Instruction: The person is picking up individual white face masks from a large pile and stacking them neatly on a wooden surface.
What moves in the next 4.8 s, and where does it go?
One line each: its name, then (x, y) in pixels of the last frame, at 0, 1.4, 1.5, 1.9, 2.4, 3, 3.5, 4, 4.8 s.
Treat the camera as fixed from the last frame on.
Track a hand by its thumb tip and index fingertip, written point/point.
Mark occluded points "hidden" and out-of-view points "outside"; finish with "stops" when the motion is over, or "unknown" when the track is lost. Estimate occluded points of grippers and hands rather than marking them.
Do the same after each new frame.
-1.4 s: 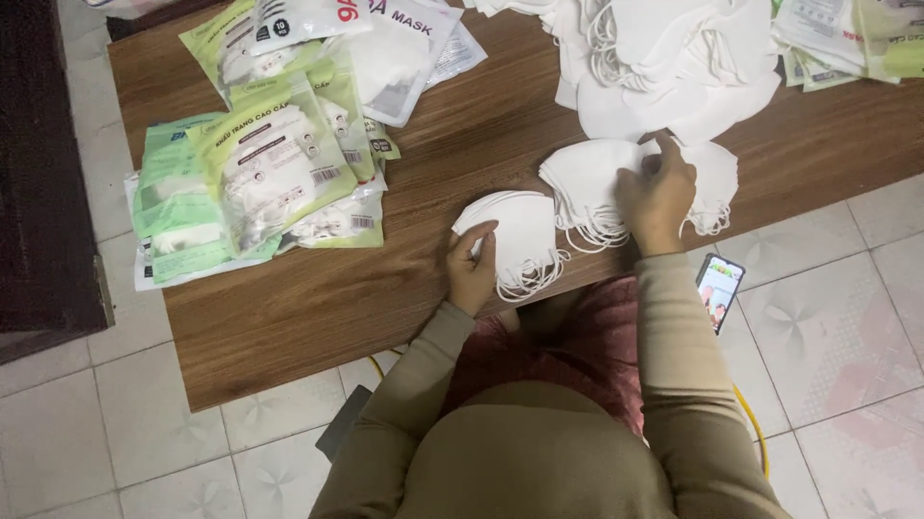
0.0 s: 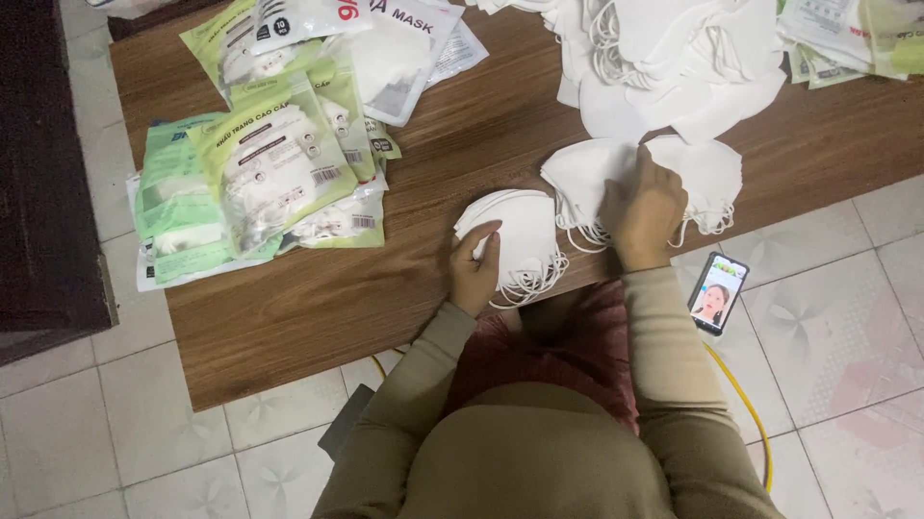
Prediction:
white face mask: (589, 174) (593, 173) (605, 165) (536, 223) (517, 227) (517, 227) hidden hidden hidden
white face mask: hidden hidden hidden (592, 175) (592, 175) (614, 170) (517, 228) (517, 227) hidden
white face mask: hidden hidden hidden hidden hidden hidden (595, 178) (591, 175) (524, 226)
left hand: (498, 236)/(502, 226) (501, 236)/(505, 225) (499, 235)/(503, 226) (490, 234)/(482, 208) (498, 236)/(503, 226) (498, 236)/(503, 228) (499, 233)/(480, 207) (499, 236)/(503, 228) (495, 236)/(494, 222)
right hand: (609, 188)/(640, 148) (624, 178)/(647, 148) (633, 170)/(652, 154) (563, 220)/(573, 214) (609, 188)/(649, 161) (644, 174)/(655, 169) (545, 238)/(555, 226) (610, 195)/(631, 174) (550, 242)/(561, 237)

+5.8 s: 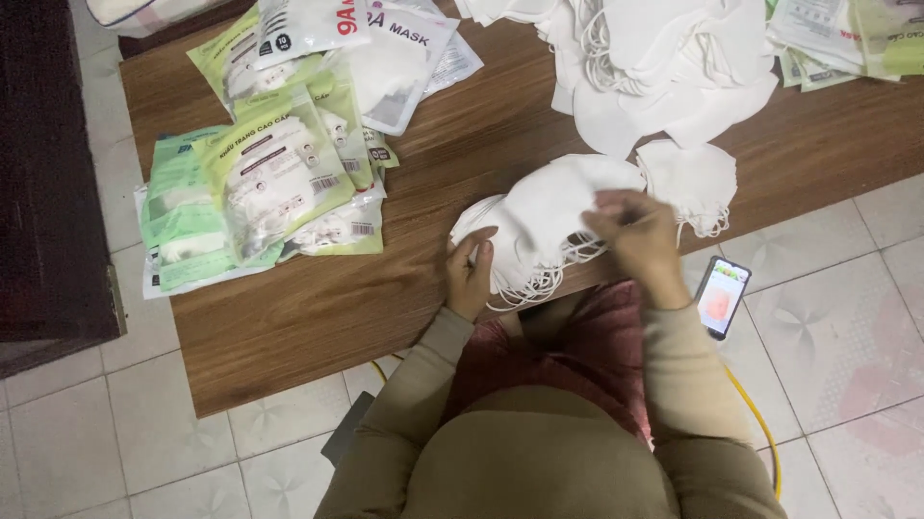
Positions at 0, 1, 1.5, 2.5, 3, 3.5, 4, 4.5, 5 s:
white face mask: (553, 205) (516, 237) hidden hidden hidden hidden hidden hidden hidden
white face mask: hidden (588, 185) (539, 228) (521, 234) hidden hidden hidden hidden hidden
white face mask: hidden hidden (593, 177) (610, 168) (521, 238) (518, 238) (518, 238) hidden hidden
white face mask: hidden hidden hidden hidden (591, 184) (591, 184) (614, 170) (520, 237) (519, 234)
left hand: (490, 242)/(497, 232) (493, 239)/(477, 215) (484, 243)/(497, 233) (494, 244)/(497, 234) (494, 240)/(494, 228) stops
right hand: (580, 219)/(593, 199) (618, 197)/(628, 189) (569, 228)/(579, 215) (639, 171)/(662, 151) (549, 234)/(567, 210) (608, 192)/(638, 161) (638, 163)/(657, 153) (539, 228)/(558, 206) (607, 195)/(630, 166)

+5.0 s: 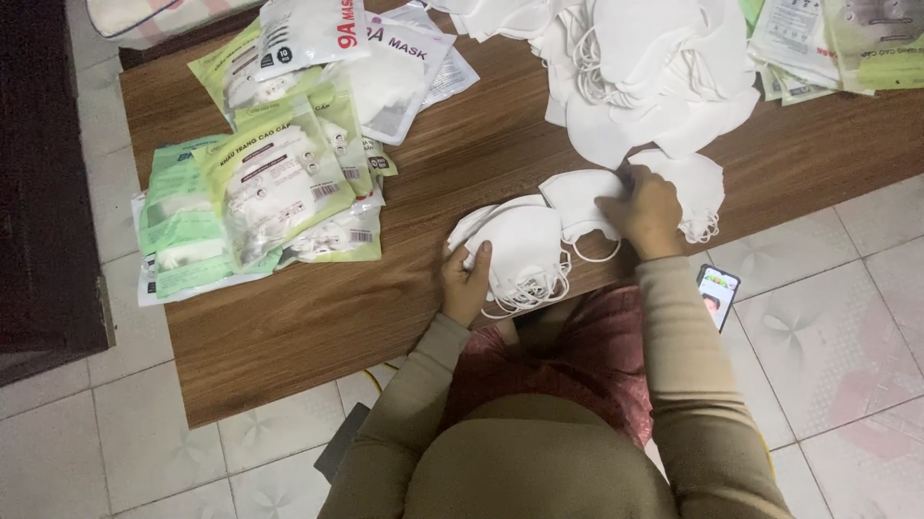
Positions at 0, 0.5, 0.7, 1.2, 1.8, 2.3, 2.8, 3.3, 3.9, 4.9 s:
stack of white face masks: (508, 249) (519, 231) (529, 210) (562, 184) stops
white face mask: (517, 242) (525, 225) hidden hidden hidden hidden hidden hidden hidden hidden
small bunch of white face masks: (580, 199) (625, 184) (603, 193) (554, 217) (535, 228) (480, 222) (500, 248) stops
white face mask: hidden hidden hidden hidden hidden (558, 186) (577, 183) (577, 195) (512, 244) hidden
white face mask: hidden hidden hidden hidden hidden hidden hidden hidden (583, 185) (557, 210)
left hand: (488, 246)/(490, 237) (501, 228)/(498, 217) (524, 195)/(519, 188) (517, 213)/(523, 202) (480, 219)/(499, 211) (463, 222)/(408, 199) (485, 243)/(484, 224) (477, 242)/(478, 228) (485, 246)/(470, 224) (480, 246)/(481, 233)
right hand: (602, 205)/(624, 177) (649, 184)/(667, 167) (628, 190)/(643, 175) (578, 219)/(591, 199) (569, 224)/(589, 206) (552, 221)/(561, 201) (590, 204)/(620, 169) (612, 193)/(621, 190) (583, 209)/(594, 197) (584, 213)/(600, 194)

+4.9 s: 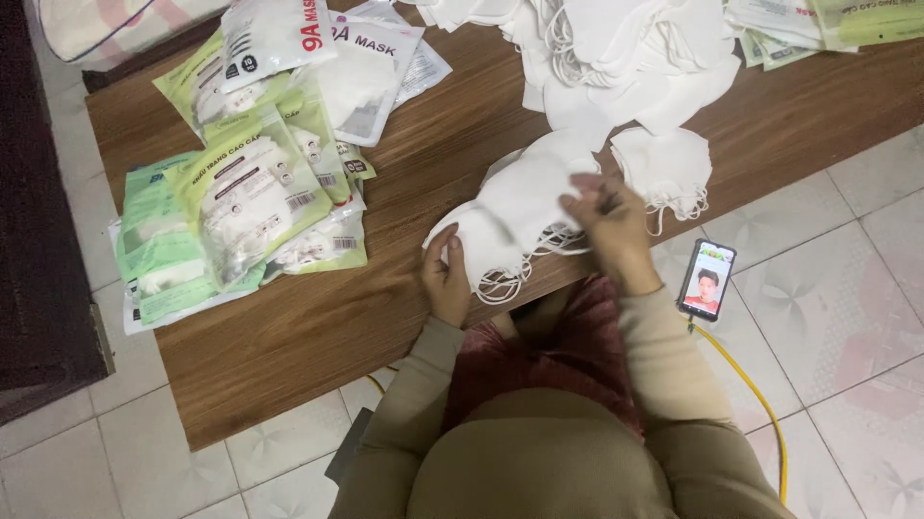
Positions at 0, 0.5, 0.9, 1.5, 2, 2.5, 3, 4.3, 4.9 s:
white face mask: (530, 198) (484, 234) (484, 234) hidden hidden hidden hidden hidden hidden
white face mask: hidden (553, 165) (555, 166) (486, 228) (486, 230) hidden hidden hidden hidden
white face mask: hidden hidden hidden (550, 176) (552, 172) (492, 218) (477, 231) hidden hidden
left hand: (457, 241)/(458, 227) (458, 240)/(429, 217) (461, 245)/(460, 228) (461, 244)/(446, 223) (458, 248)/(467, 238) (456, 245)/(456, 228) (453, 246)/(418, 221) (456, 245)/(445, 221) (458, 246)/(458, 229)
right hand: (557, 198)/(572, 178) (544, 209)/(546, 186) (560, 201)/(558, 186) (474, 274)/(472, 255) (550, 223)/(552, 203) (502, 252)/(503, 236) (524, 229)/(529, 212) (540, 217)/(541, 208) (587, 187)/(588, 169)

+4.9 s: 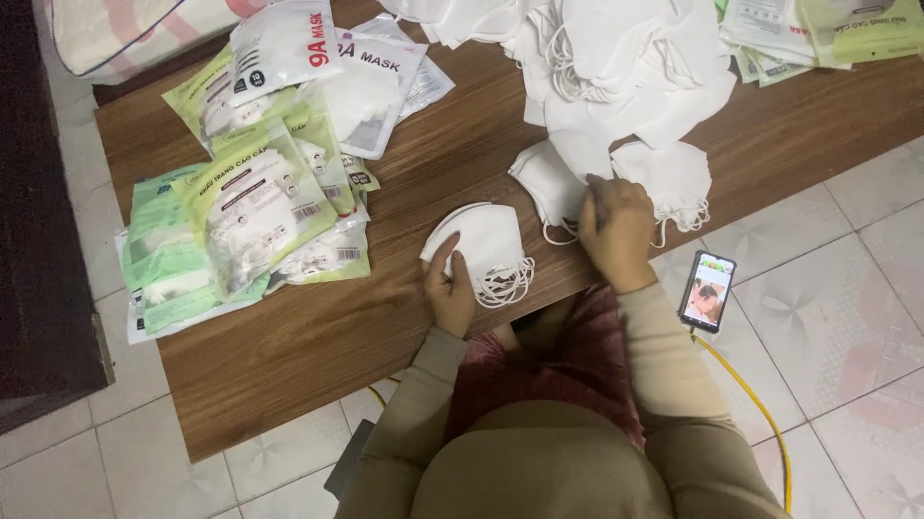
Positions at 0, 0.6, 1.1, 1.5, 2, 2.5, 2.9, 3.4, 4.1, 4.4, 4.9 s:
white face mask: (580, 151) (481, 236) (481, 238) hidden hidden hidden hidden hidden hidden hidden hidden
white face mask: hidden (569, 175) (565, 164) (498, 226) (489, 239) (489, 239) hidden hidden hidden hidden hidden
white face mask: hidden hidden hidden (564, 171) (564, 171) (566, 171) (488, 238) (490, 240) hidden hidden hidden
white face mask: hidden hidden hidden hidden hidden hidden (566, 175) (568, 172) (498, 238) stops
left hand: (461, 254)/(461, 237) (464, 253)/(438, 233) (463, 253)/(457, 234) (459, 251)/(455, 230) (463, 255)/(448, 228) (464, 253)/(464, 236) (468, 254)/(451, 240) (465, 255)/(462, 237) (457, 257)/(460, 243) (464, 253)/(456, 240) (467, 254)/(455, 234)
right hand: (588, 196)/(588, 178) (482, 280)/(478, 264) (568, 207)/(566, 196) (522, 251)/(513, 237) (550, 232)/(556, 208) (564, 220)/(565, 214) (487, 287)/(488, 275) (554, 227)/(554, 212) (525, 256)/(523, 245) (513, 265)/(509, 259) (577, 204)/(574, 186)

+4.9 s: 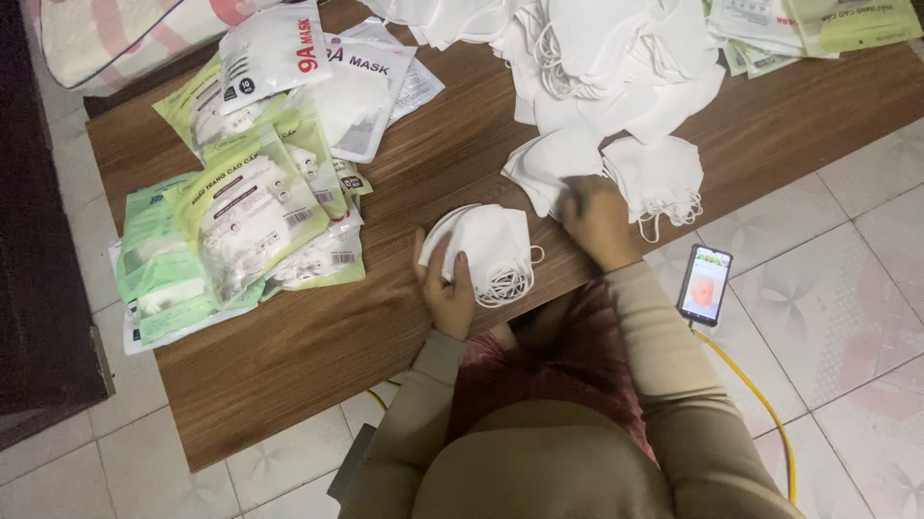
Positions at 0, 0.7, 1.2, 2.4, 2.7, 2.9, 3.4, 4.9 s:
small bunch of white face masks: (476, 248) (476, 248) (461, 240) (485, 229) (484, 232) (486, 229) (484, 234) (494, 198)
white face mask: (560, 159) (490, 234) hidden hidden hidden hidden hidden hidden
white face mask: hidden hidden hidden (567, 145) (571, 148) (568, 162) (527, 182) (493, 173)
left hand: (461, 253)/(448, 234) (456, 255)/(455, 255) (426, 231)/(395, 227) (468, 229)/(465, 218) (467, 225)/(425, 205) (463, 224)/(458, 203) (462, 210)/(460, 202) (441, 173)/(455, 165)
right hand: (569, 200)/(565, 183) (484, 289)/(482, 273) (528, 234)/(534, 209) (579, 170)/(616, 117) (588, 156)/(601, 146) (589, 178)/(618, 150) (562, 164)/(566, 146) (535, 146)/(534, 140)

